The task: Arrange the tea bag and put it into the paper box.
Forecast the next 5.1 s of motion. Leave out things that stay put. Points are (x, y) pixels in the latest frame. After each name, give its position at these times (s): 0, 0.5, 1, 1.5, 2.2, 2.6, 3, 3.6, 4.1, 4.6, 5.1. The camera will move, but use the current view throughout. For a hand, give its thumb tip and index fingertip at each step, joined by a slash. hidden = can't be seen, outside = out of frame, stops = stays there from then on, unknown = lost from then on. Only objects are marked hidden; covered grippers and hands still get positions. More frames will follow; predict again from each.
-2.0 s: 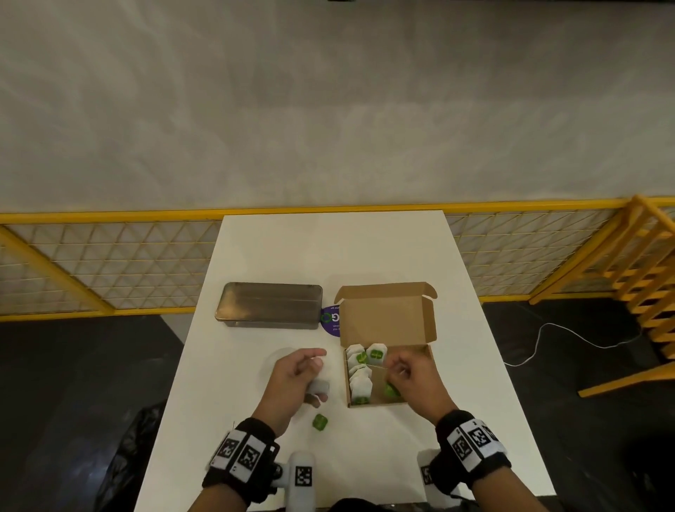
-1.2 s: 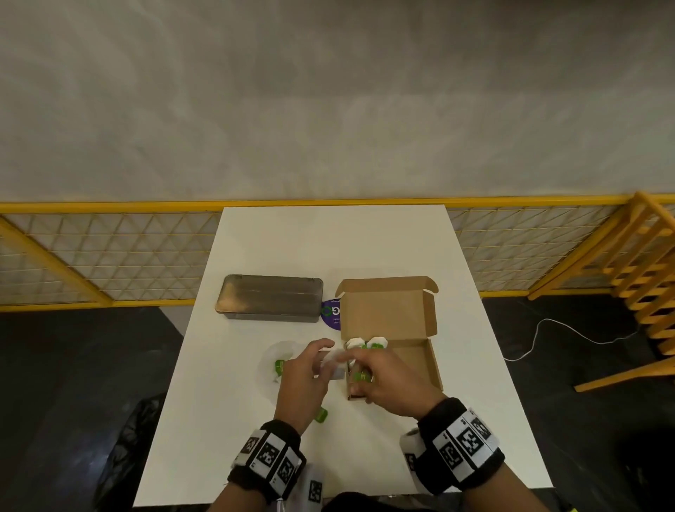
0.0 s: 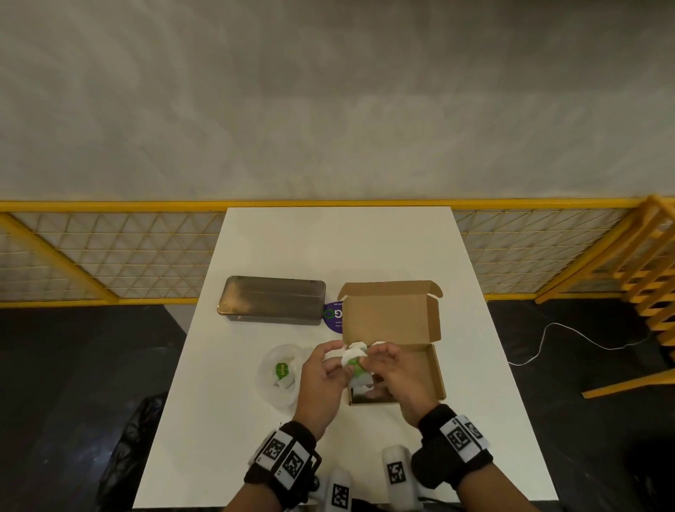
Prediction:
white tea bag with green tag: (354, 363) (387, 345) (378, 355) stops
white tea bag with green tag: hidden hidden (321, 362) (321, 362) (321, 362) (321, 370) (321, 379) (320, 394) (308, 357) (340, 371) (356, 374)
left hand: (350, 370)/(346, 347) (352, 359)/(346, 335) (333, 378)/(326, 359) (315, 386)/(317, 371) (285, 415)/(289, 406) (337, 411)/(337, 379) (344, 404)/(341, 416) (325, 376)/(329, 379) (310, 352)/(308, 341) (339, 362)/(341, 358) (350, 366)/(358, 361)
right hand: (359, 361)/(362, 357) (388, 351)/(392, 352) (384, 361)/(381, 363) (374, 364)/(375, 368) (339, 495)/(332, 473) (319, 414)/(327, 418) (355, 368)/(358, 376) (396, 348)/(397, 352) (353, 404)/(362, 412) (348, 369)/(347, 366) (359, 372)/(362, 359)

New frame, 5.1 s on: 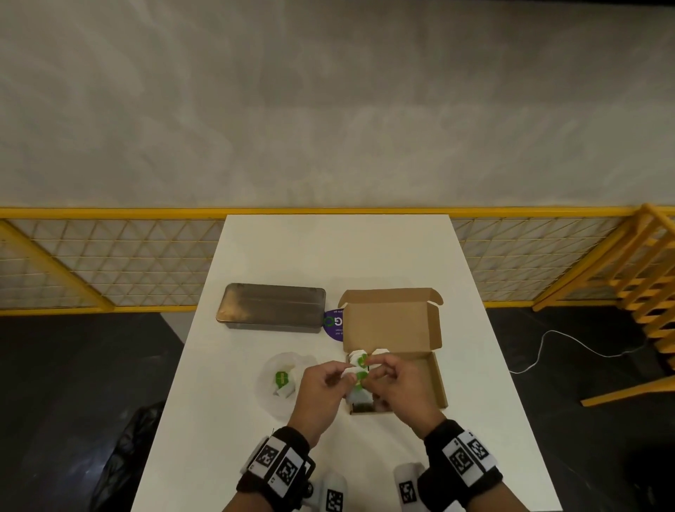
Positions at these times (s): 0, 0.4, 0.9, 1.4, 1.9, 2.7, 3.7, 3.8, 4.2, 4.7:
white tea bag with green tag: (358, 382) (394, 366) (379, 366) stops
white tea bag with green tag: hidden hidden hidden hidden hidden hidden (283, 374) (283, 373) (317, 371) (356, 390)
left hand: (352, 374)/(360, 370) (350, 384)/(355, 369) (336, 400)/(342, 394) (272, 380)/(278, 378) (284, 390)/(283, 388) (319, 380)/(318, 376) (266, 373)/(268, 376) (266, 373)/(270, 374) (307, 379)/(308, 381) (323, 407)/(316, 415)
right hand: (361, 381)/(364, 367) (396, 366)/(398, 365) (386, 370)/(385, 373) (321, 376)/(317, 373) (308, 388)/(305, 389) (327, 404)/(318, 407) (308, 388)/(307, 376) (303, 387)/(303, 365) (330, 377)/(332, 371) (365, 400)/(368, 400)

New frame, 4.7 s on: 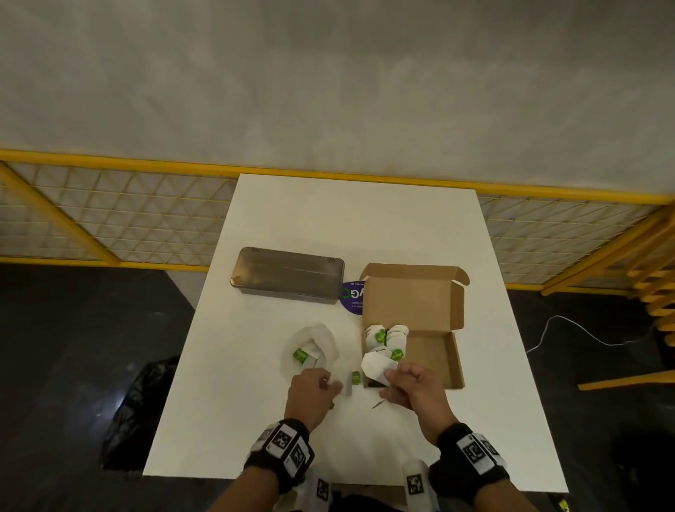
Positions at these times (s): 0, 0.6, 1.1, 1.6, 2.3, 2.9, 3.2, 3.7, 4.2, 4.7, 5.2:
white tea bag with green tag: (378, 366) (385, 387) (365, 375) (382, 381) (393, 374) (407, 345) (399, 343) stops
white tea bag with green tag: hidden hidden hidden hidden hidden hidden (361, 392) (355, 392) (355, 384) (337, 373) (355, 372)
left hand: (341, 380)/(333, 387) (378, 371)/(379, 389) (361, 369)/(359, 385) (376, 382)/(374, 383) (390, 378)/(400, 376) (364, 382)/(368, 374) (353, 391)/(355, 386) (363, 405)/(346, 391) (350, 393)/(340, 401) (339, 372)/(338, 374) (349, 365)/(345, 375)
right hand: (386, 377)/(389, 377) (372, 396)/(376, 386) (390, 406)/(384, 400) (395, 389)/(393, 378) (393, 378)/(395, 368) (411, 350)/(410, 348) (404, 352)/(402, 350) (419, 362)/(420, 363) (363, 394)/(355, 361) (340, 396)/(337, 376) (353, 394)/(356, 395)

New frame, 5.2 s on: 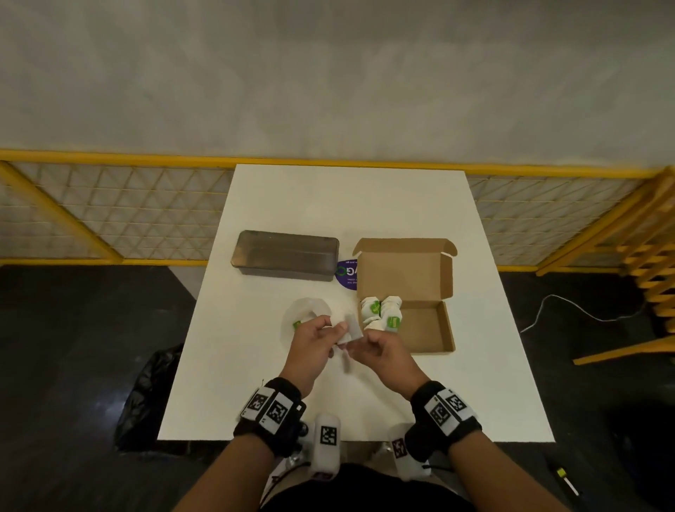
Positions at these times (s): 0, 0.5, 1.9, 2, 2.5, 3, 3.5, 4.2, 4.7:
white tea bag with green tag: (349, 331) (372, 332) (371, 333) (372, 334) (409, 321) (396, 320) stops
white tea bag with green tag: hidden hidden hidden hidden hidden (355, 351) (352, 345) (347, 335) (329, 314)
left hand: (342, 324)/(340, 336) (366, 329)/(368, 340) (363, 338)/(365, 351) (364, 339)/(365, 351) (364, 348)/(368, 344) (373, 368)/(353, 352) (346, 355)/(341, 359) (343, 338)/(351, 334) (324, 319)/(326, 313)
right hand: (348, 352)/(350, 351) (360, 351)/(356, 343) (370, 335)/(375, 327) (372, 338)/(374, 327) (410, 323)/(411, 321) (402, 326)/(405, 323) (399, 325)/(397, 323) (355, 349)/(351, 349) (352, 362)/(345, 354)

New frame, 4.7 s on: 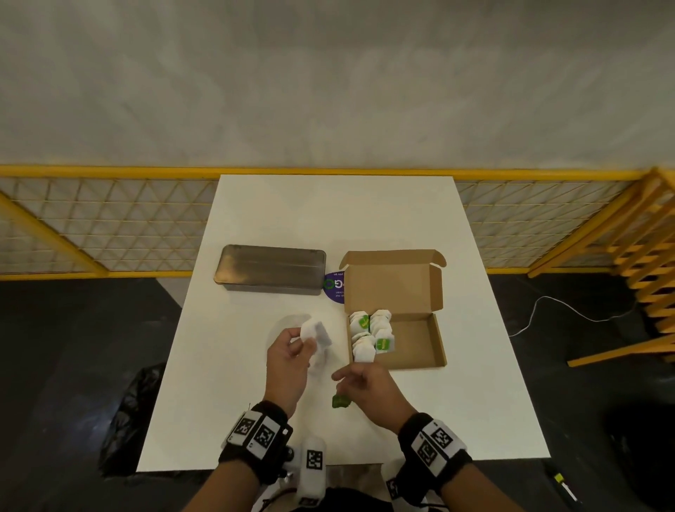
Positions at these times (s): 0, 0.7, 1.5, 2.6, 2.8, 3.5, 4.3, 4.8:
white tea bag with green tag: (314, 335) (338, 357) (352, 359) (381, 340) stops
left hand: (309, 340)/(311, 334) (328, 366)/(335, 357) (344, 353)/(349, 354) (347, 361)/(346, 357) (326, 351)/(329, 351) (270, 357)/(268, 368) (280, 360)/(274, 372) (266, 353)/(260, 354)
right hand: (339, 385)/(332, 377) (347, 363)/(346, 357) (357, 360)/(360, 358) (387, 344)/(391, 347) (397, 343)/(397, 344) (291, 339)/(293, 337) (295, 347)/(301, 350) (307, 345)/(315, 354)

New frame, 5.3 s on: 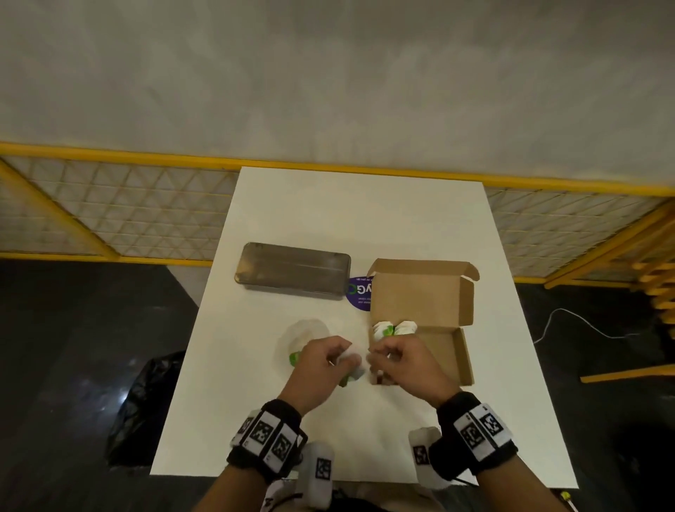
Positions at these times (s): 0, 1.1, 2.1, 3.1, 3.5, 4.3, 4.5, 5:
white tea bag with green tag: (351, 362) (371, 337) (393, 363) (417, 357) (408, 359) stops
white tea bag with green tag: (296, 358) (296, 358) (296, 358) (296, 358) (296, 358) (306, 359) (311, 361) (305, 356)
left hand: (358, 355)/(358, 359) (366, 347)/(372, 347) (387, 356)/(392, 361) (395, 368)/(391, 360) (380, 368)/(383, 365) (294, 354)/(290, 358) (305, 356)/(300, 362) (288, 358)/(285, 360)
right hand: (365, 358)/(368, 360) (391, 358)/(385, 341) (404, 352)/(399, 351) (422, 354)/(424, 355) (415, 358)/(415, 360) (308, 352)/(305, 351) (309, 358)/(316, 354) (307, 356)/(312, 359)

